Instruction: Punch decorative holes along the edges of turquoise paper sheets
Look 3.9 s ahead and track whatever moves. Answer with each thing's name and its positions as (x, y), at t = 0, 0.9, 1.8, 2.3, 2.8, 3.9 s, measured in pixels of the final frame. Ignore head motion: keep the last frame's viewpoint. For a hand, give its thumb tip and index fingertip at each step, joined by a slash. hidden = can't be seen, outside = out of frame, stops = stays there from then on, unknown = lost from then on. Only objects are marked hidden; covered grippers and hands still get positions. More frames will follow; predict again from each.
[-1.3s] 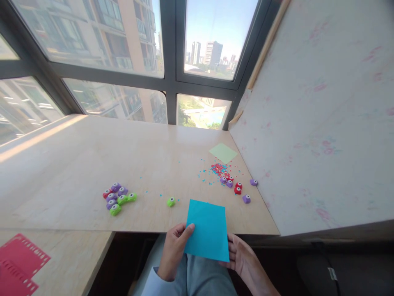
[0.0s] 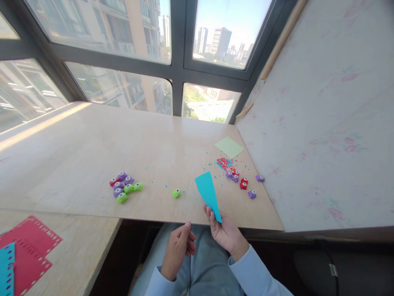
turquoise paper sheet: (208, 194) (195, 186) (197, 185) (217, 174) (214, 195) (208, 193)
green craft punch: (177, 193) (177, 193) (176, 195) (177, 194) (178, 193) (180, 184)
left hand: (192, 221)/(194, 239) (172, 200)/(172, 204) (178, 196)/(176, 192) (178, 195)/(177, 191) (179, 196)/(178, 188) (181, 186)/(181, 181)
right hand: (211, 209)/(205, 204) (193, 205)/(189, 196) (196, 197)/(194, 190) (209, 188)/(208, 181) (220, 201)/(223, 191) (220, 188)/(219, 192)

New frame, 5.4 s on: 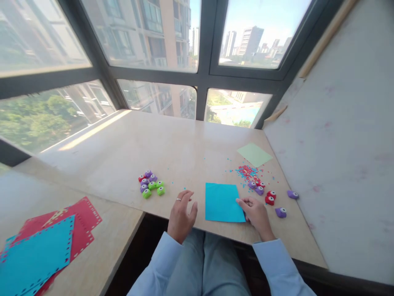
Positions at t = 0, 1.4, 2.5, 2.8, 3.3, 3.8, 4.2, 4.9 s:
purple craft punch: (252, 185) (253, 185) (245, 195) stops
left hand: (194, 201)/(194, 193) (221, 200)/(217, 189) (218, 202)/(218, 189) (233, 202)/(234, 190) (237, 201)/(235, 191) stops
right hand: (237, 198)/(240, 205) (253, 186)/(252, 181) (244, 198)/(247, 191) (246, 197)/(246, 191) (244, 195)/(244, 190) stops

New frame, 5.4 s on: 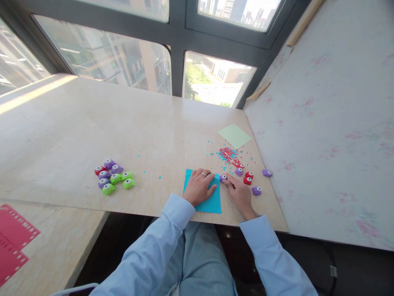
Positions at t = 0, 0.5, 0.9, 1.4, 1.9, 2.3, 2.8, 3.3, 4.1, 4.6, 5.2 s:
right hand: (225, 179)/(223, 174) (225, 179)/(223, 173) (225, 179)/(223, 173) (223, 178)/(223, 172) (220, 177)/(220, 172) (221, 179)/(219, 174) (220, 175)/(219, 171) (222, 170)/(226, 177) (218, 173)/(227, 177) stops

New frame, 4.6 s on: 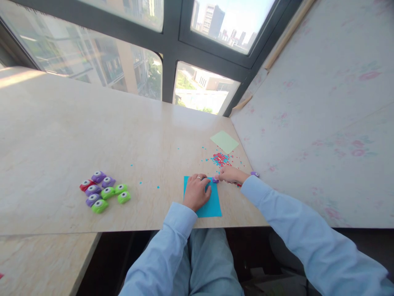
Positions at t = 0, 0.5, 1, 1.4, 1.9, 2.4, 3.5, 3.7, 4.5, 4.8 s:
purple craft punch: (215, 180) (215, 179) (215, 179) (215, 179) (221, 174) (221, 175) (179, 180) stops
left hand: (210, 186)/(211, 183) (209, 187)/(211, 184) (208, 186)/(211, 184) (207, 186)/(211, 185) (207, 185)/(210, 185) (208, 190)/(210, 187) (179, 183)/(181, 178) stops

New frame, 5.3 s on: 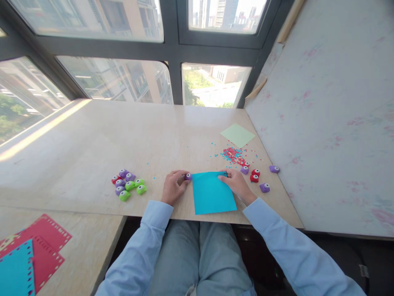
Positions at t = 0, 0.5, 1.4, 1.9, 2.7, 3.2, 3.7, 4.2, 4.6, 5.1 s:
left hand: (188, 179)/(190, 174) (188, 179)/(190, 174) (188, 180)/(191, 174) (189, 179)/(191, 173) (187, 177)/(188, 174) (189, 179)/(189, 174) (188, 177)/(187, 173) (192, 173)/(183, 180) (193, 174)/(184, 178) (196, 176)/(187, 181)
right hand: (219, 177)/(217, 174) (218, 177)/(217, 176) (215, 178)/(216, 180) (216, 177)/(217, 168) (202, 195)/(200, 182) (203, 197)/(201, 183) (207, 192)/(205, 178) (238, 190)/(235, 185) stops

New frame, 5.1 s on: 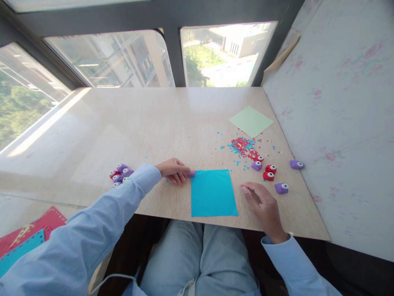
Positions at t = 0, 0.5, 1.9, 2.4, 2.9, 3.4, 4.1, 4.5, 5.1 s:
purple craft punch: (191, 173) (191, 173) (188, 173) (176, 170) (150, 170) (132, 162) (133, 155) (134, 152) hidden
left hand: (196, 174)/(187, 178) (196, 174)/(187, 173) (192, 173)/(182, 173) (174, 171)/(168, 167) (150, 174)/(148, 171) (134, 165)/(132, 163) (135, 155)/(134, 151) (131, 153)/(136, 146) (132, 150)/(137, 143)
right hand: (246, 190)/(242, 187) (245, 190)/(241, 187) (230, 199)/(226, 189) (231, 199)/(226, 188) (232, 199)/(228, 188) (232, 199)/(228, 188) (232, 199)/(227, 188) (231, 198)/(228, 187) (232, 194)/(225, 186)

